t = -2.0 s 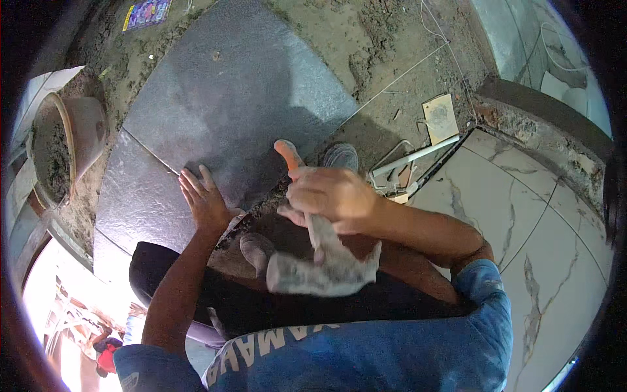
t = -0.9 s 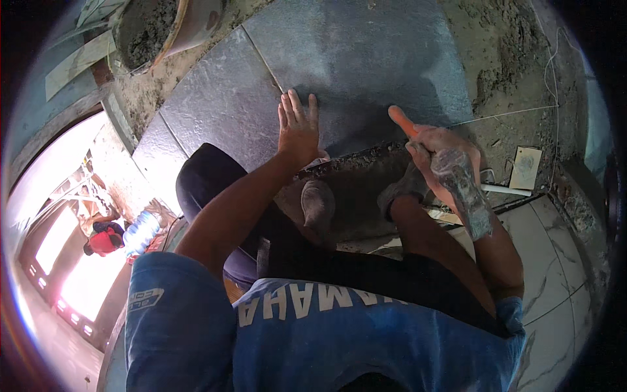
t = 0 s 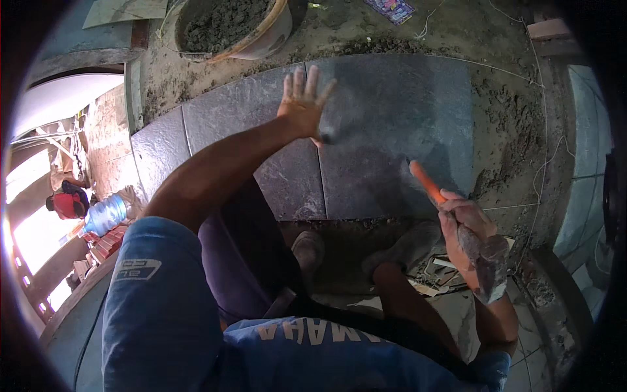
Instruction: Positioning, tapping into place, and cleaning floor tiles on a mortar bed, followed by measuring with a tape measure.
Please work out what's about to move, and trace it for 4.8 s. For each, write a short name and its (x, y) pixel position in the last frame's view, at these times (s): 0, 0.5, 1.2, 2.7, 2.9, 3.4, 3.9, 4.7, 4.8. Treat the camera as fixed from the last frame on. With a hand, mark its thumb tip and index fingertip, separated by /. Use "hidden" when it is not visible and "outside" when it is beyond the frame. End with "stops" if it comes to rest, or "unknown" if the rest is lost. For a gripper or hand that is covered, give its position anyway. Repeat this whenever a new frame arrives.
claw hammer with orange handle: (458, 223) (442, 218) (431, 225) (463, 253) (460, 252) (463, 251) (473, 248) stops
left hand: (321, 143)/(336, 83) (317, 144)/(333, 80) (402, 127)/(400, 78) (325, 157)/(340, 101) (319, 157)/(336, 98) (312, 161)/(326, 118) (328, 183)/(333, 129) (320, 179)/(325, 125) (320, 178)/(325, 125)
right hand: (440, 213)/(445, 212) (424, 205)/(436, 199) (424, 212)/(437, 208) (477, 232)/(475, 241) (474, 230)/(475, 242) (478, 224)/(500, 217) (438, 162)/(469, 154) (426, 156)/(458, 147) (420, 156)/(454, 145)

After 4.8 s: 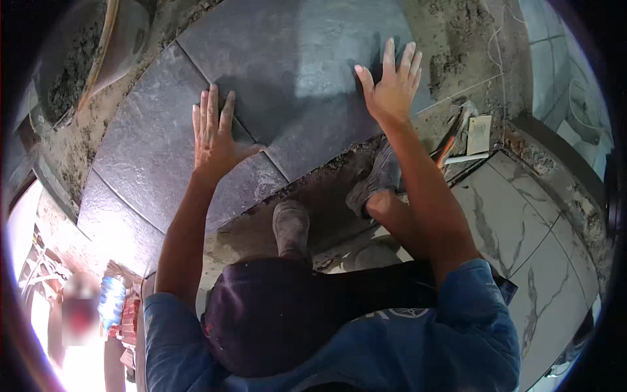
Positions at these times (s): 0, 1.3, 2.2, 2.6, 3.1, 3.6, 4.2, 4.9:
loose white string: (492, 37) (492, 37) (492, 37) (492, 37) (492, 37) (492, 37) (491, 19) (501, 77)
left hand: (259, 147)/(233, 90) (254, 147)/(230, 93) (250, 144)/(230, 97) (225, 121)/(231, 99) (166, 115)/(151, 76) (128, 178)/(103, 151) (133, 176)/(110, 156) (144, 180)/(122, 159)
right hand: (357, 69)/(391, 42) (277, 101)/(314, 56) (457, 122)/(471, 101) (452, 135)/(455, 139) (476, 28)/(476, 33) (464, 13)/(466, 13) (487, 35)/(490, 40) (526, 88)/(526, 95)

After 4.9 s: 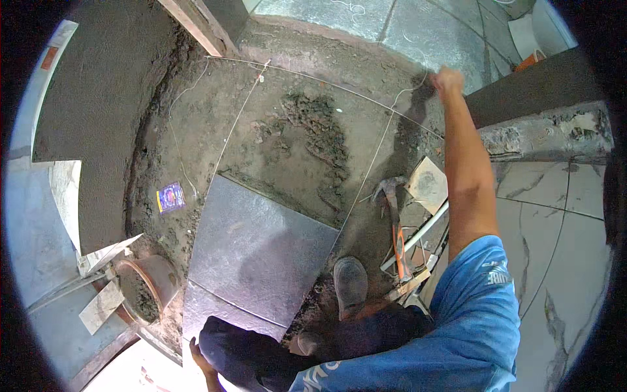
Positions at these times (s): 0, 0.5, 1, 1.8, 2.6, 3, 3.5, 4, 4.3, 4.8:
dirty white rag: hidden hidden hidden (330, 388) (330, 388) (330, 388) (335, 386) outside outside outside
left hand: (208, 344)/(193, 335) (206, 366)/(204, 368) outside outside (346, 391)/outside (380, 372)/(381, 372) (355, 387)/(347, 387) outside outside outside
right hand: (430, 73)/(438, 78) (336, 119)/(345, 114) (359, 211)/(367, 207) (319, 337)/(328, 326) (307, 369)/(307, 354) (317, 345)/(317, 329) (306, 377)/(307, 363) outside outside outside

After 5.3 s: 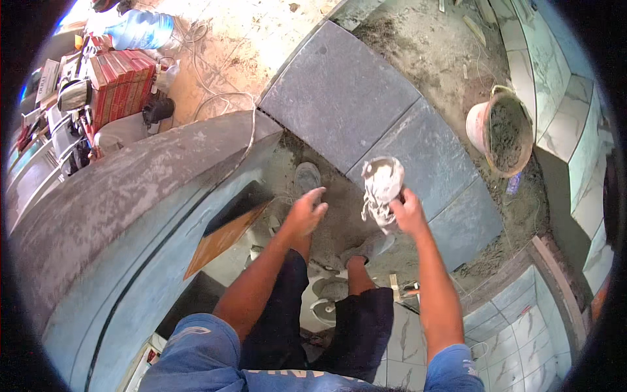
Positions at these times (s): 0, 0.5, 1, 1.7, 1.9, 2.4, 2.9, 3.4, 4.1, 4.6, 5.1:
dirty white rag: (381, 188) (386, 108) (349, 52) (295, 102) (331, 39) (279, 86) (318, 132) (350, 131) (393, 140) (361, 210) (409, 167)
left hand: (324, 206)/(322, 189) (312, 156)/(311, 139) (292, 147)/(289, 135) (294, 145)/(290, 132) (287, 154)/(283, 141) (289, 151)/(285, 140) (285, 145)/(282, 136) (312, 136)/(311, 126) (355, 123)/(357, 110) (366, 159)/(378, 138) (413, 124)/(420, 98)
right hand: (391, 200)/(389, 191) (353, 106)/(362, 86) (319, 55)/(323, 44) (290, 105)/(291, 99) (303, 46)/(307, 31) (292, 68)/(284, 61) (312, 143)/(301, 135) (340, 137)/(331, 130) (384, 137)/(382, 127) (352, 211)/(346, 206) (411, 171)/(413, 161)

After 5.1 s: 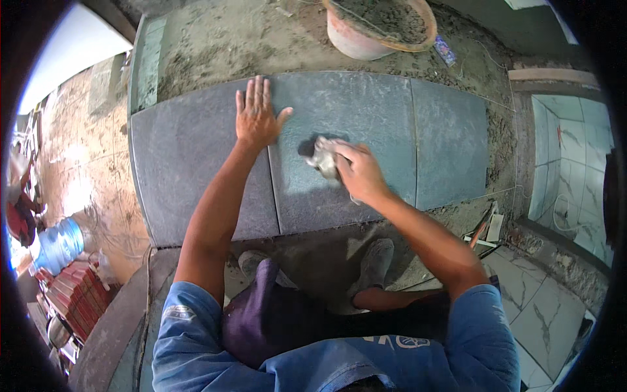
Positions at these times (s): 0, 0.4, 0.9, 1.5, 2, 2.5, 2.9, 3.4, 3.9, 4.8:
dirty white rag: (328, 159) (309, 149) (378, 102) (425, 116) (440, 243) (375, 126) (467, 235) (449, 189) (468, 180) (501, 165)
left hand: (290, 114)/(267, 84) (272, 140)/(265, 111) (272, 144)/(263, 115) (265, 142)/(260, 114) (269, 141)/(262, 113) (273, 143)/(264, 113) (277, 141)/(267, 113) (272, 141)/(263, 114) (255, 159)/(259, 139) (285, 148)/(284, 111)
right hand: (333, 160)/(324, 149) (302, 143)/(298, 126) (391, 105)/(390, 102) (403, 116)/(403, 108) (435, 216)/(434, 203) (362, 124)/(371, 104) (475, 222)/(477, 223) (442, 200)/(443, 200) (472, 189)/(472, 178) (509, 160)/(506, 160)

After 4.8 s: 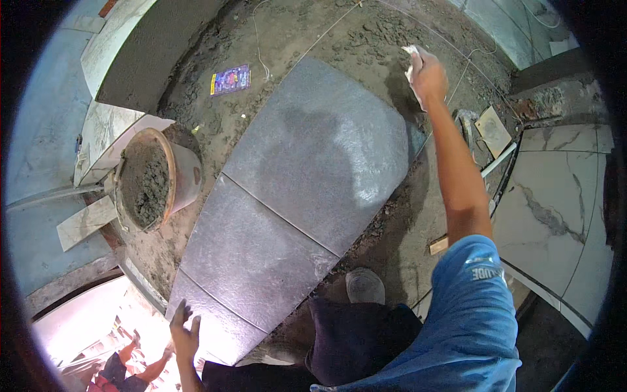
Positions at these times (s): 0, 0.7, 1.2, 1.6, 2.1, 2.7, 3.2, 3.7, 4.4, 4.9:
dirty white rag: (415, 73) (302, 285) (322, 311) stops
left hand: (200, 316)/(185, 299) (246, 259)/(234, 243) (312, 221)/(269, 193) (308, 225)/(269, 195) (309, 225)/(267, 197) (315, 228)/(274, 198) (289, 258)/(278, 244) (134, 251)/(132, 243) (97, 240)/(96, 237) outside
right hand: (414, 58)/(414, 59) (284, 299)/(275, 299) (315, 314)/(306, 301) (346, 184)/(363, 153) (333, 178)/(350, 143) (346, 175)/(364, 143) (388, 230)/(404, 201) (461, 297)/(472, 280) (472, 305)/(476, 287) outside/(451, 390)

